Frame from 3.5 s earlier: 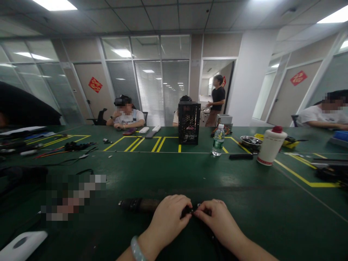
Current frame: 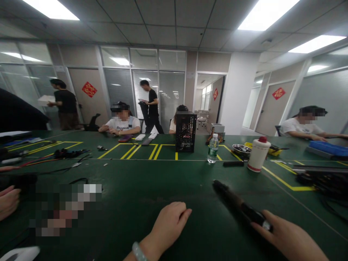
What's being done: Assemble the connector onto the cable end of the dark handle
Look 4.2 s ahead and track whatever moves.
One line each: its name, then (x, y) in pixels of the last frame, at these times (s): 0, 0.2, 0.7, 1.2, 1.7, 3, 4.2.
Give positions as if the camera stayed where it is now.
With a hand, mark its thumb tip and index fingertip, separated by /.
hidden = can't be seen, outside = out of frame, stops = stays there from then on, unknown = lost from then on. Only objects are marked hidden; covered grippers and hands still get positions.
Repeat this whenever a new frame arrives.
dark cylindrical handle with cable: (241, 206) (188, 211) (158, 215) (155, 216) stops
left hand: (189, 211)/(187, 218) (190, 216)/(195, 201) (189, 225)/(192, 200) (185, 222)/(189, 213) (185, 218)/(187, 215) (188, 220)/(191, 219) (187, 219)/(191, 216)
right hand: (248, 224)/(250, 218) (206, 226)/(206, 215) (207, 222)/(206, 215) (199, 222)/(200, 226) (200, 219)/(199, 221) (204, 222)/(201, 222) (202, 219)/(200, 220)

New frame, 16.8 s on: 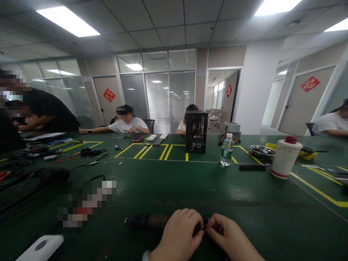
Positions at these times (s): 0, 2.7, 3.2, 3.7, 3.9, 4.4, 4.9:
dark cylindrical handle with cable: hidden hidden hidden (272, 227) (200, 226) (163, 223) (164, 223)
left hand: (199, 232)/(203, 226) (211, 253)/(215, 227) (211, 254)/(216, 228) (210, 253)/(215, 216) (210, 256)/(220, 218) (197, 227)/(203, 212) (197, 227)/(204, 214)

